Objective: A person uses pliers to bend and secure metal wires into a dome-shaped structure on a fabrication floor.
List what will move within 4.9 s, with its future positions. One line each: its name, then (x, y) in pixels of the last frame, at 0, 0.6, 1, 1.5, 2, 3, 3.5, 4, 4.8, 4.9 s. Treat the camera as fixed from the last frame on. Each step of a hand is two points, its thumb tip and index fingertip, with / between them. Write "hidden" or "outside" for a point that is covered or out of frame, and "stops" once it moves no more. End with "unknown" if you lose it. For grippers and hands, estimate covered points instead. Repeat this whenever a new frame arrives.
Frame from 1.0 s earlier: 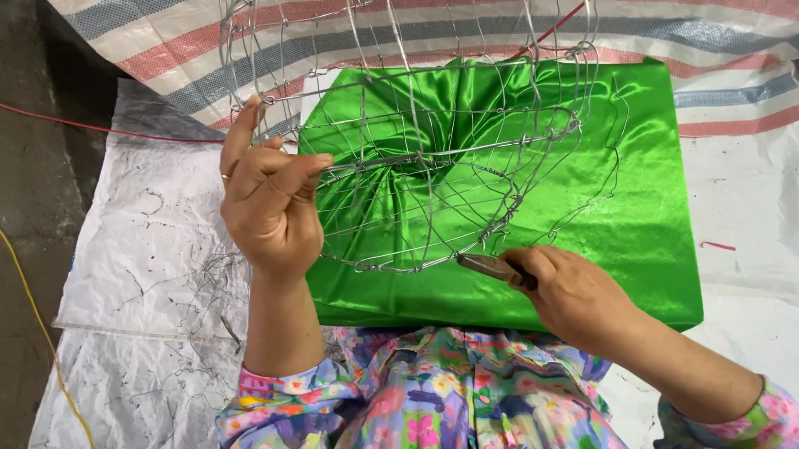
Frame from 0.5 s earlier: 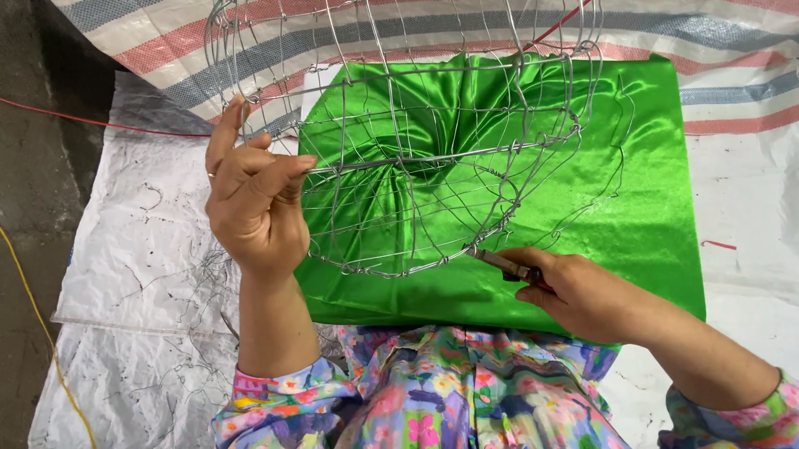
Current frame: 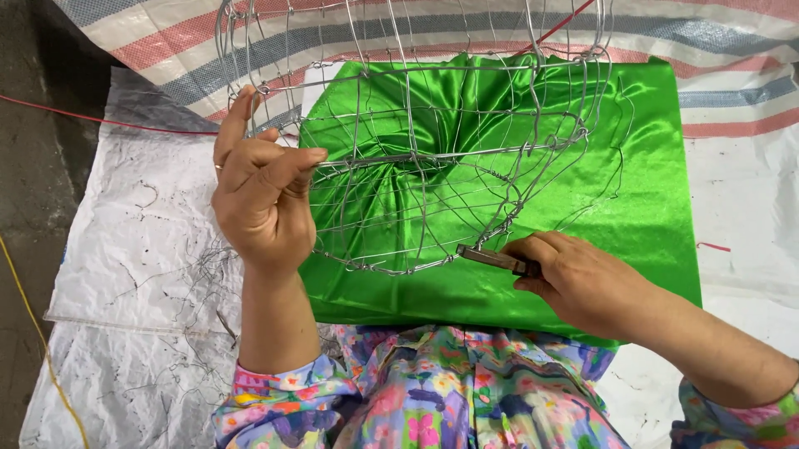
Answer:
dome-shaped wire frame: (415, 118) (420, 115) (423, 109) (423, 112) (406, 114) (434, 139) (461, 162) (438, 167) (407, 159) (404, 159)
pliers with red and black handles: (507, 262) (514, 282) (496, 287) (478, 275) (483, 258) (485, 325) (489, 331) (512, 339) (489, 320) (485, 318)
left hand: (314, 149)/(328, 159) (320, 150)/(337, 154) (361, 140)/(371, 135) (381, 149)/(388, 137) (388, 162)/(392, 131) (425, 230)/(435, 197) (464, 259)/(466, 233) (416, 249)/(419, 232) (366, 229)/(372, 217) (360, 227)/(366, 216)
right hand: (519, 285)/(511, 254) (534, 321)/(510, 310) (498, 324)/(478, 297) (469, 310)/(459, 275) (465, 293)/(466, 253) (465, 344)/(455, 312) (470, 352)/(460, 326) (500, 364)/(489, 327) (477, 345)/(460, 302) (473, 346)/(459, 298)

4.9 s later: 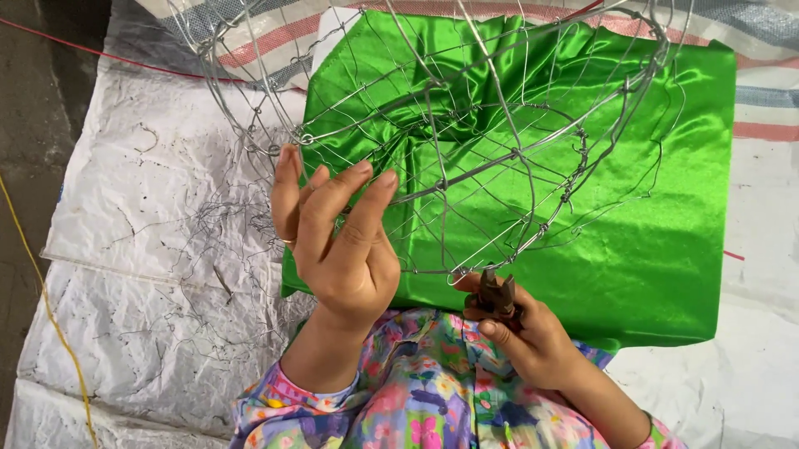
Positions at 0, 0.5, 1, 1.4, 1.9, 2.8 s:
dome-shaped wire frame: (437, 118) (403, 98) (377, 101) (358, 102) (352, 103) (353, 112)
pliers with red and black handles: (497, 302) (521, 280) (507, 270) (543, 264) (526, 270) (523, 233)
left hand: (383, 189)/(393, 177) (280, 175)/(301, 163) (239, 159)/(248, 149) (221, 163)/(234, 149) (217, 164)/(216, 154) (220, 180)/(224, 204)
right hand: (481, 328)/(471, 278) (506, 308)/(499, 266) (495, 302)/(486, 262) (515, 283)/(520, 242) (508, 292)/(502, 249) (508, 243)/(507, 201)

